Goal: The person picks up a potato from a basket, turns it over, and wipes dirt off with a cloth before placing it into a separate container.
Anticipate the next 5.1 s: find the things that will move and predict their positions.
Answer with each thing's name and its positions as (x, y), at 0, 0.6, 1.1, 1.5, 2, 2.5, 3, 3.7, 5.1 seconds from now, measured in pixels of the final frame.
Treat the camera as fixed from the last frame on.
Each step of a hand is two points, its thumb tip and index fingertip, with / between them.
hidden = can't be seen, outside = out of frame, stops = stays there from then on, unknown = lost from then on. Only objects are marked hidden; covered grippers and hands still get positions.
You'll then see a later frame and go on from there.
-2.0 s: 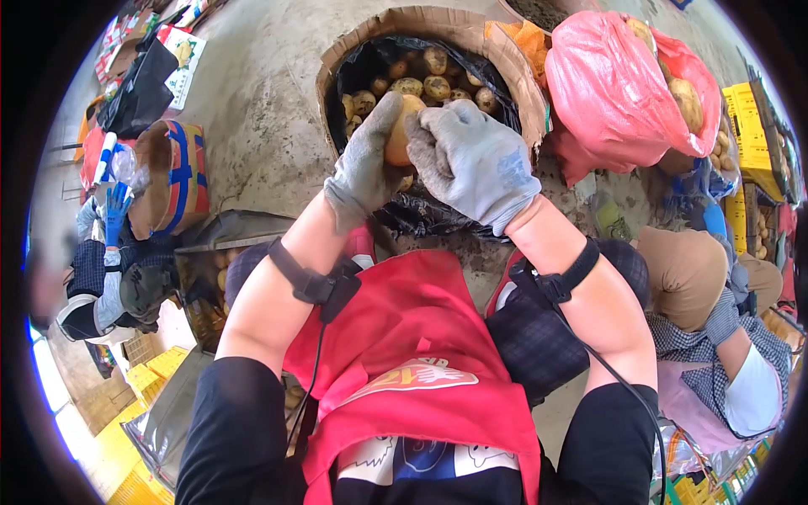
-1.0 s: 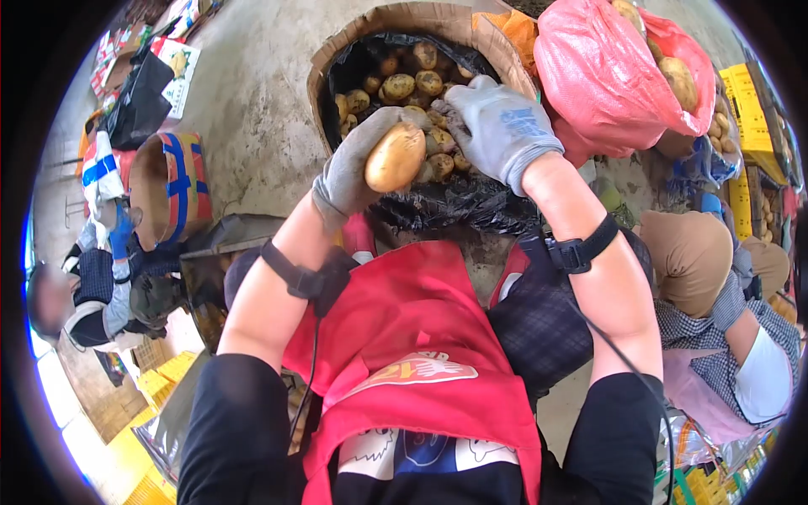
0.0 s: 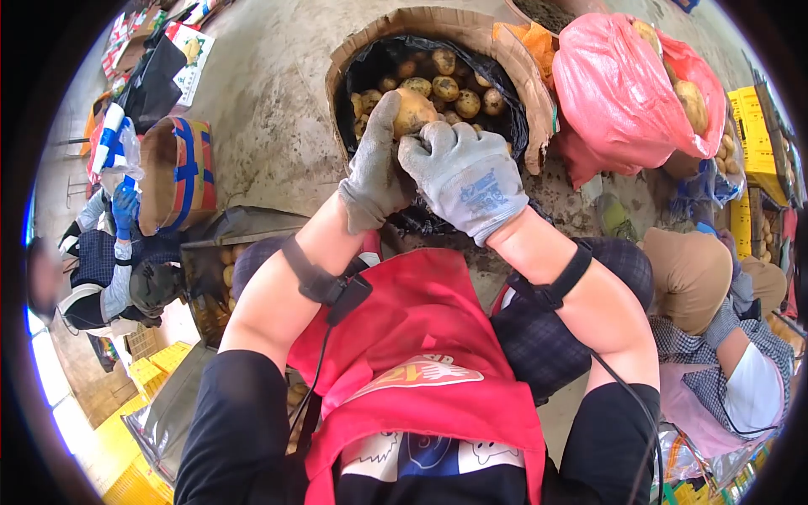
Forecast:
smooth oval potato: (412, 114) (406, 124) (417, 136) (168, 178) hidden hidden hidden hidden hidden
dirty gray-brown cloth: (409, 154) (475, 129) (481, 121) (519, 153) (539, 171) (541, 136) (530, 118) (528, 176) (496, 184)
large dirt-speckled potato: hidden hidden hidden hidden hidden hidden hidden (452, 94) (446, 138)
left hand: (378, 92)/(430, 103) (373, 93)/(430, 103) (383, 98)/(434, 111) (149, 172)/(183, 154) (196, 210)/(216, 212) (399, 83)/(393, 78) (357, 114)/(355, 106) (461, 112)/(465, 72) (470, 165)/(445, 110)
right hand: (431, 150)/(428, 140) (482, 121)/(481, 107) (491, 120)/(492, 111) (516, 105)/(536, 83) (531, 131)/(544, 114) (535, 124)/(547, 118) (528, 109)/(537, 102) (515, 168)/(537, 150) (482, 138)/(478, 119)

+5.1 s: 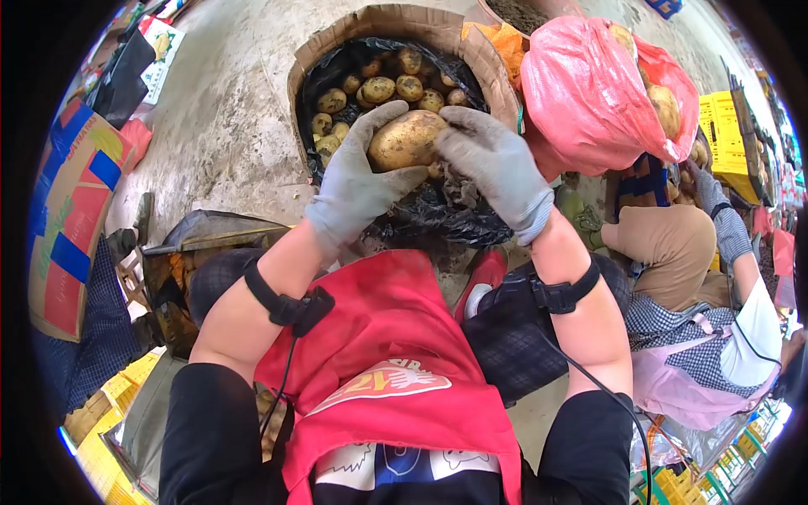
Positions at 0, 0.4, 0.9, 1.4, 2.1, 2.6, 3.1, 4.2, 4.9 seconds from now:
dirty gray-brown cloth: (458, 188) (462, 189) (459, 174) (467, 187) hidden hidden (472, 171) (464, 197) hidden
large dirt-speckled potato: (408, 141) (411, 139) (420, 144) (415, 147) (429, 144) (423, 133) (422, 122) (423, 150) (433, 158)
left hand: (432, 169)/(408, 112) (433, 166)/(408, 117) (429, 172)/(416, 123) (434, 182)/(419, 113) (427, 168)/(417, 118) (423, 150)/(424, 116) (428, 149)/(422, 98) (440, 184)/(427, 108) (445, 187)/(429, 120)
right hand: (446, 141)/(442, 121) (452, 142)/(446, 121) (452, 147)/(453, 125) (455, 140)/(450, 130) (452, 133)/(448, 129) (476, 126)/(469, 136) (478, 146)/(465, 139) (446, 152)/(450, 125) (461, 165)/(454, 145)

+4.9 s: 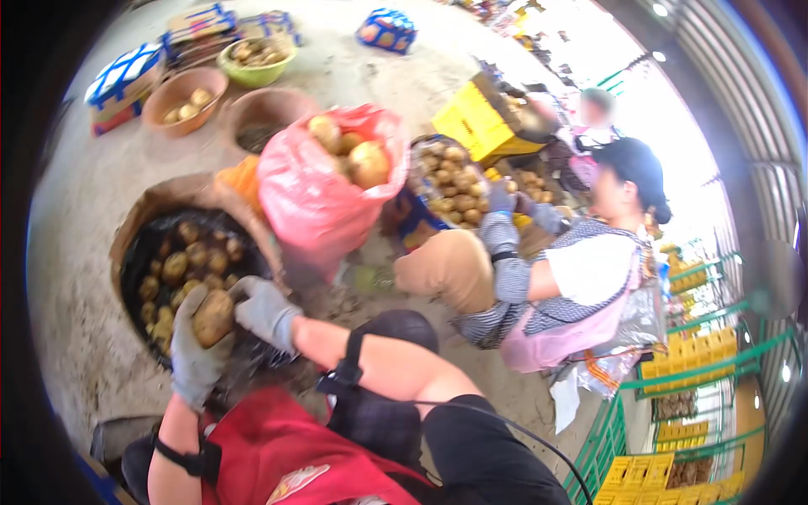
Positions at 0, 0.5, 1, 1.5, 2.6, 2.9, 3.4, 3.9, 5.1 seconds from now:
large dirt-speckled potato: (213, 317) (196, 323) (198, 294) (203, 293) (210, 295) (211, 295) (211, 295) (213, 293) (112, 473)
left hand: (230, 333)/(200, 290) (208, 342)/(191, 295) (185, 291)/(202, 279) (182, 282)/(207, 277) (190, 284)/(214, 278) stops
right hand: (237, 310)/(228, 297) (229, 316)/(219, 307) (228, 306)/(223, 302) (221, 327)/(213, 307) (223, 324)/(219, 303) (225, 323)/(218, 300) (226, 318)/(221, 295) (227, 309)/(224, 290) (266, 316)/(258, 310)

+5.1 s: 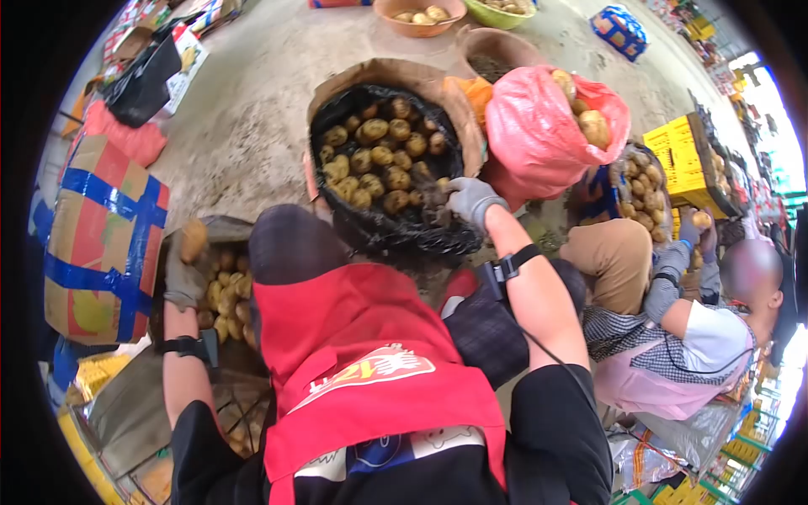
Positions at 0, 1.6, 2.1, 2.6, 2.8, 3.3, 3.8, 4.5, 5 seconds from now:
long potato with dark mud patches: hidden hidden hidden hidden (402, 140) (391, 125) (357, 127) (372, 127) (374, 126)

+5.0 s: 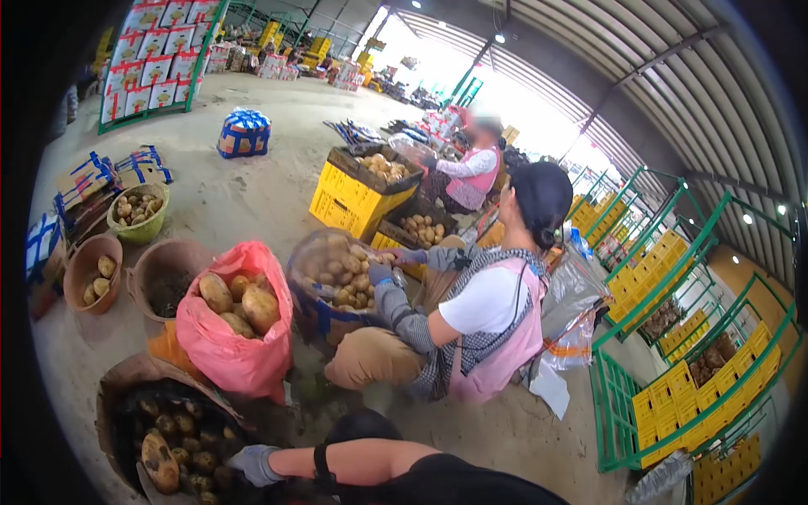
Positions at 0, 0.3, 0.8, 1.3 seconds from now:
right hand: (250, 477)/(239, 472) (238, 474)/(243, 472) (238, 469)/(224, 464) (220, 463)/(226, 462)

